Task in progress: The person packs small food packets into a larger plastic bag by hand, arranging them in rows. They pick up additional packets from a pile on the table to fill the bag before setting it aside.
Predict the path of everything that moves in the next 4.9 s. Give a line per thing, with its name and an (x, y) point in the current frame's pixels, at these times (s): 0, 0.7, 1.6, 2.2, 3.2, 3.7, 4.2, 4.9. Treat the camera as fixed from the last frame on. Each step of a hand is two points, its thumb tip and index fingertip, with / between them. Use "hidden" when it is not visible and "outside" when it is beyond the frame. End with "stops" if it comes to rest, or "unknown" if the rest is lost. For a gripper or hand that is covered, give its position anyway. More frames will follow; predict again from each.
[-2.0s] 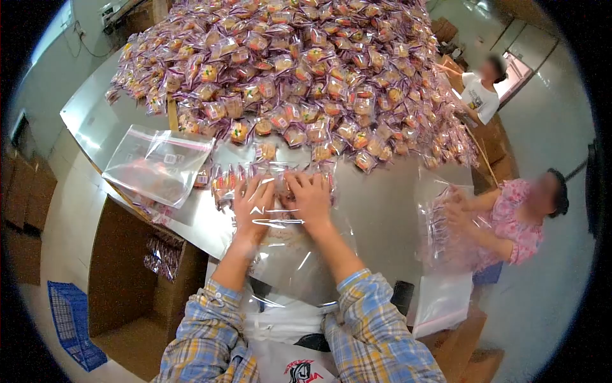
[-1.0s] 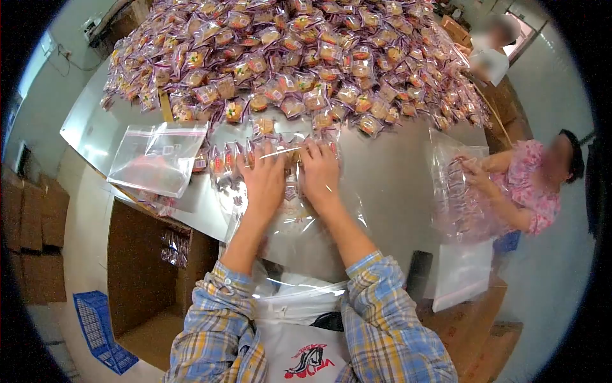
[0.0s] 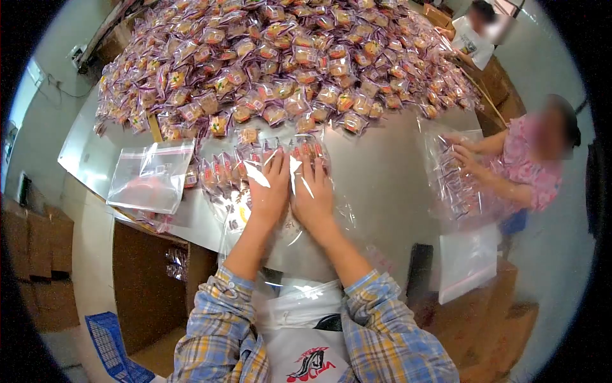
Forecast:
large clear printed plastic bag: (282, 209) (272, 215) (284, 225) (282, 225) (278, 225) (268, 231) (265, 237) (262, 238)
row of purple-edged snack packets: (265, 163) (256, 167) (267, 182) (268, 181) (267, 179) (262, 186) (254, 192) (255, 191)
left hand: (284, 175)/(287, 153) (262, 200)/(248, 175) (258, 279)/(235, 272) (230, 277)/(229, 270) (218, 279)/(217, 275) (205, 283)/(203, 276) (209, 285)/(207, 279) (201, 285)/(197, 280)
right hand: (297, 184)/(301, 159) (293, 218)/(291, 195) (264, 227)/(253, 208) (223, 210)/(218, 191) (236, 210)/(228, 184) (252, 202)/(241, 181) (234, 222)/(215, 202) (253, 211)/(237, 186)

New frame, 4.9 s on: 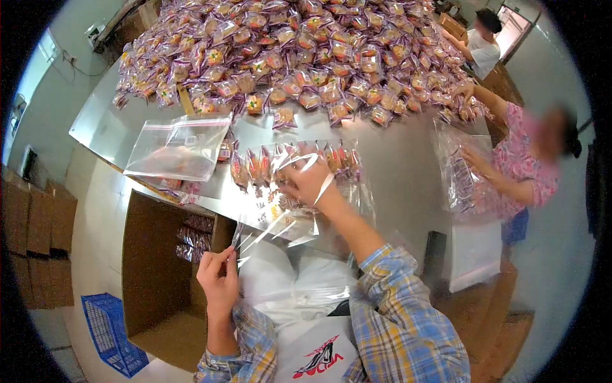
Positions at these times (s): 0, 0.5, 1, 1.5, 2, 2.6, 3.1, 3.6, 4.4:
left hand: (233, 255)/(230, 249) (237, 257)/(226, 245) (314, 243)/(303, 216) (288, 242)/(273, 216) (300, 176)/(295, 158) (302, 172)/(301, 154) (300, 179)/(304, 158) (300, 179)/(303, 165) (300, 181)/(302, 159)
right hand: (288, 186)/(278, 159) (287, 182)/(285, 149) (305, 204)/(305, 175) (295, 215)/(300, 182) (303, 227)/(305, 202) (303, 227)/(305, 207) (306, 224)/(308, 199) (339, 186)/(355, 155) (336, 185)/(340, 159)

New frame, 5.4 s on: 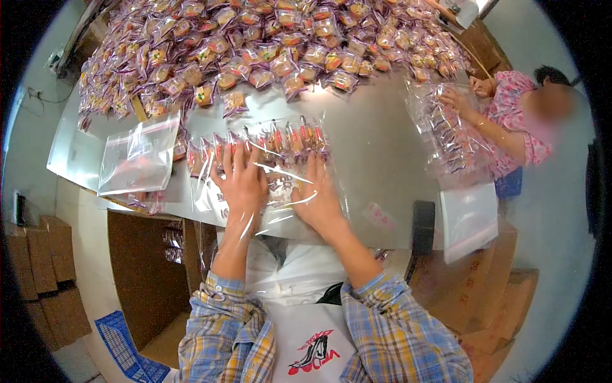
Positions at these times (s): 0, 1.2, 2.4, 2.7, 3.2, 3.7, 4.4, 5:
large clear printed plastic bag: (270, 191) (273, 181) (272, 169) (272, 169) (285, 169) (283, 170) (278, 168) (271, 162)
row of purple-edged snack packets: (258, 148) (263, 143) (265, 131) (263, 128) (267, 129) (258, 132) stops
left hand: (257, 171)/(254, 147) (318, 152)/(322, 130) (228, 249)/(231, 237) (231, 248)/(234, 235) (226, 247)/(225, 237) (202, 157)/(201, 153) stops
right hand: (299, 189)/(317, 154) (294, 213)/(300, 191) (238, 149)/(224, 132) (233, 153)/(217, 133) (233, 166)/(225, 140) (319, 233)/(312, 219) (232, 90)/(252, 47) (237, 77)/(247, 34)

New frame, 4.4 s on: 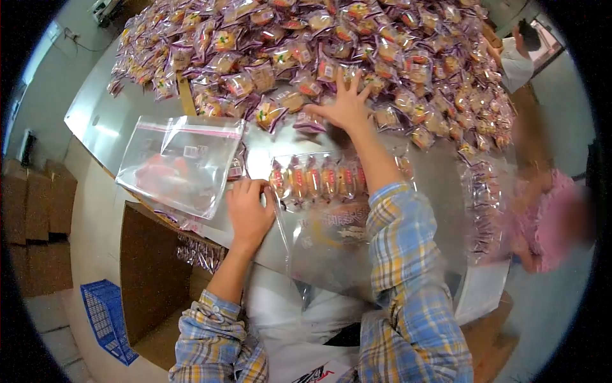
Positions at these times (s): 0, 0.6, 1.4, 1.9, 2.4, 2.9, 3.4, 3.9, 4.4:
right hand: (308, 113)/(341, 69) (315, 98)/(340, 52) (328, 93)/(329, 59) (321, 86)/(328, 57) (326, 88)/(333, 58) (329, 91)/(329, 57) (306, 103)/(309, 57) (322, 90)/(321, 55) (371, 83)/(388, 49)

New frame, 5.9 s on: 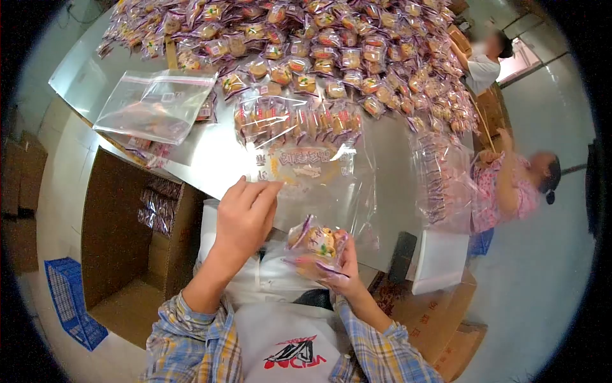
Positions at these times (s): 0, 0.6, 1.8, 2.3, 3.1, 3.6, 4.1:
purple-edged snack packet: (314, 268) (296, 223) (269, 236) (285, 240) (312, 245) (269, 186) (255, 174)
purple-edged snack packet: (320, 240) (328, 183) (321, 177) stops
purple-edged snack packet: (330, 260) (335, 201) (349, 187) stops
left hand: (270, 198)/(278, 184) (275, 200)/(268, 189) (259, 246)/(258, 239) (262, 261)/(233, 229) (267, 213)/(272, 206) (261, 221)/(262, 216) (269, 228)/(268, 222)
right hand: (320, 276)/(329, 233) (311, 202)/(336, 181) (290, 304)/(280, 286) (265, 272)/(267, 257) (317, 266)/(315, 245) (271, 206)/(274, 175) (247, 195)/(253, 166)

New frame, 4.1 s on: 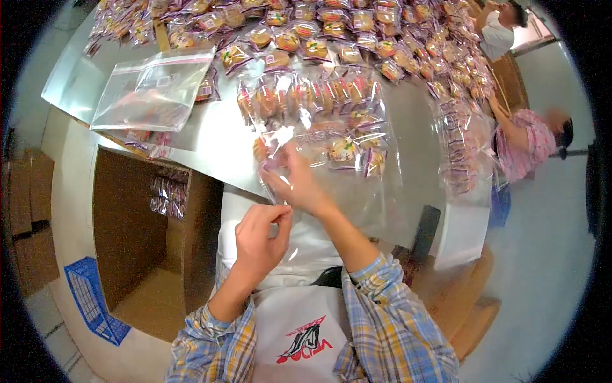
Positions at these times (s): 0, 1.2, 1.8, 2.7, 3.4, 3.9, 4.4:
purple-edged snack packet: (267, 153) (265, 153) (265, 153) (257, 144) (258, 152) stops
purple-edged snack packet: (342, 151) (310, 155) (296, 147) (273, 139) stops
purple-edged snack packet: (374, 162) (374, 162) (374, 162) (374, 162) (370, 152) (335, 179) (321, 164)
left hand: (287, 214)/(285, 209) (279, 216)/(276, 208) (278, 217)/(275, 210) (286, 222)/(285, 212) (305, 267)/(307, 267) (328, 228)/(310, 188) (317, 189)/(270, 152)
right hand: (260, 178)/(264, 145) (299, 161)/(323, 140) (293, 166)/(304, 139) (262, 167)/(275, 127) (340, 172)/(358, 145) (324, 183)/(339, 158) (339, 148)/(331, 133)

